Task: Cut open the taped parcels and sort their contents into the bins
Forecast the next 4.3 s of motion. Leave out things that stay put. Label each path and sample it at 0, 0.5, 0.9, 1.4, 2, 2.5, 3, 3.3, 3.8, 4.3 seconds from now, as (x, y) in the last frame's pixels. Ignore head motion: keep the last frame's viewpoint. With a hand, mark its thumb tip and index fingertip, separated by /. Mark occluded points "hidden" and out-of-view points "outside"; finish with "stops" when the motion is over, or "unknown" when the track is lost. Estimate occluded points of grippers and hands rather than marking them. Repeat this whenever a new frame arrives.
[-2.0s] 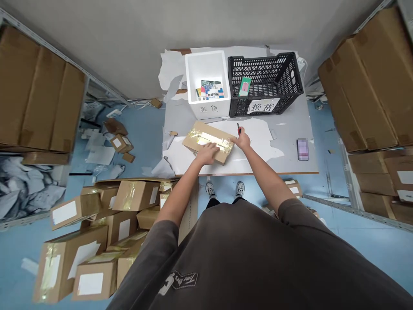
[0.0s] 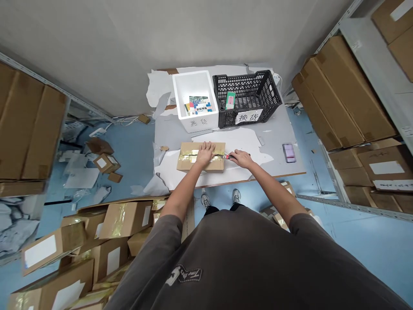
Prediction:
red and black utility knife: (232, 157) (230, 155) (239, 159) (220, 131) (228, 157) (233, 164) (234, 166) (234, 168) (235, 170) (238, 173)
left hand: (215, 155)/(215, 145) (216, 158)/(215, 148) (211, 160)/(209, 147) (200, 167)/(190, 161) (202, 174)/(212, 163) (210, 176)/(214, 158) (212, 176)/(214, 158) (212, 176)/(214, 159) (214, 177)/(213, 159) (215, 171)/(213, 155)
right hand: (231, 160)/(230, 156) (231, 156)/(229, 154) (230, 163)/(234, 158) (211, 137)/(220, 133) (219, 151)/(224, 155) (226, 163)/(230, 165) (225, 164)/(230, 167) (225, 165)/(230, 167) (223, 166)/(229, 168) (228, 170)/(234, 172)

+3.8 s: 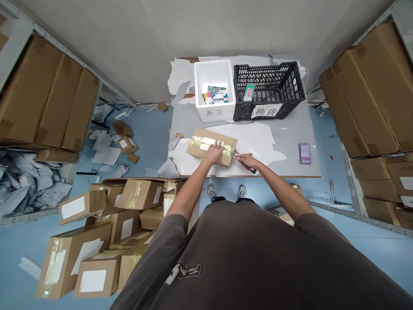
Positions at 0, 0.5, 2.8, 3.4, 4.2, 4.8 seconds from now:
taped cardboard parcel: (212, 147) (210, 150) (224, 151) (224, 148) (218, 149) (216, 145)
red and black utility knife: (245, 163) (248, 166) (247, 143) (240, 145) (240, 159) (237, 157)
left hand: (222, 167)/(224, 149) (225, 161)/(224, 145) (222, 164)/(208, 147) (218, 157)/(212, 148) (216, 157)/(212, 153) (207, 154)/(192, 146)
right hand: (233, 157)/(239, 160) (238, 161)/(243, 164) (236, 139)/(242, 142) (231, 148)/(234, 145) (229, 156)/(237, 157) (228, 152)/(229, 151)

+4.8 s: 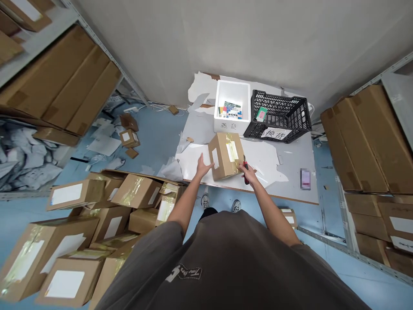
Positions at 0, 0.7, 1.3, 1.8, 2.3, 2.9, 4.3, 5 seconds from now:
taped cardboard parcel: (227, 156) (222, 159) (222, 160) (222, 159) (223, 157) (223, 156) (221, 162) (220, 164)
red and black utility knife: (246, 171) (225, 145) (230, 160) (235, 173) (247, 178) (250, 163) (255, 174) (250, 171)
left hand: (216, 163)/(202, 152) (219, 172)/(214, 148) (220, 171)/(215, 148) (220, 170)/(214, 148) (219, 170)/(216, 147) (225, 176)/(234, 163) (234, 168)/(236, 156) (233, 167)/(234, 160)
right hand: (238, 165)/(238, 164) (221, 144)/(223, 146) unknown

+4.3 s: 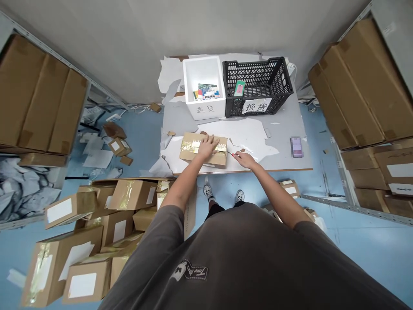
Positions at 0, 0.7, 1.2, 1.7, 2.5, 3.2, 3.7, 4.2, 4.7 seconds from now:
taped cardboard parcel: (204, 149) (204, 151) (204, 152) (204, 148) (212, 146) (210, 152) (208, 154) (208, 152) (209, 150)
red and black utility knife: (240, 153) (235, 152) (237, 151) (236, 154) (233, 143) (239, 158) (239, 158) (239, 159) (237, 152)
left hand: (219, 152)/(219, 140) (218, 152)/(217, 144) (218, 152)/(217, 145) (200, 149)/(199, 138) (205, 164)/(216, 154) (219, 170)/(220, 151) (218, 170)/(218, 154) (216, 169)/(221, 151) (218, 171)/(222, 151)
right hand: (233, 155)/(235, 159) (231, 155)/(231, 153) (235, 154)/(236, 153) (225, 152)/(233, 151) (225, 135)/(228, 142) (234, 156)/(234, 158) (232, 154)/(234, 156) (233, 157)/(236, 161) (232, 155)/(232, 154)

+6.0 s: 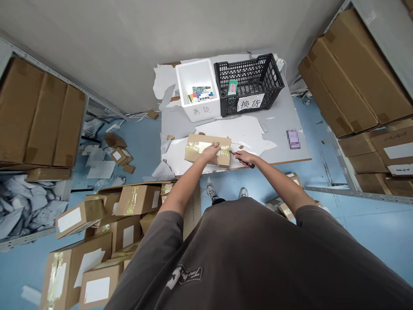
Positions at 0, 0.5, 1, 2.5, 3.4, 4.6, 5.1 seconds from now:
red and black utility knife: (244, 160) (239, 164) (244, 164) (240, 157) (238, 151) (249, 146) (255, 144)
left hand: (216, 168)/(221, 151) (215, 168)/(221, 151) (215, 168)/(220, 152) (217, 168)/(219, 154) (217, 150)/(218, 143) (217, 151)/(218, 144) (220, 149)/(216, 141)
right hand: (231, 156)/(236, 158) (229, 157)/(234, 160) (233, 157)/(238, 160) (235, 158)/(239, 160) (234, 154)/(235, 152) (243, 146)/(248, 148) (257, 135)/(257, 142)

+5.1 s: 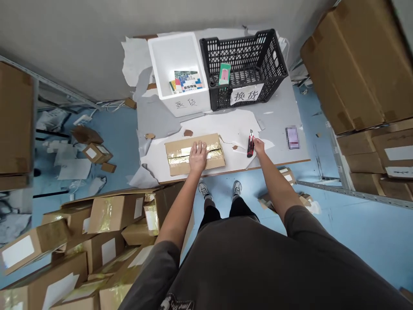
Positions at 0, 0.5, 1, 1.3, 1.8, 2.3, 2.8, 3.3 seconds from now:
taped cardboard parcel: (195, 154) (195, 155) (187, 152) (188, 151) (187, 156) stops
left hand: (210, 152)/(205, 142) (208, 151)/(204, 142) (181, 158)/(171, 150) (186, 159)/(173, 158) (175, 161)/(177, 165) (183, 152)/(179, 141) (165, 147)/(172, 144) (176, 169)/(180, 161)
right hand: (253, 135)/(253, 143) (230, 148)/(233, 143) (208, 142)/(218, 136) (196, 132)/(208, 124) (196, 155)/(201, 145) (198, 157)/(202, 147) (198, 158)/(200, 147) (191, 158)/(203, 146)

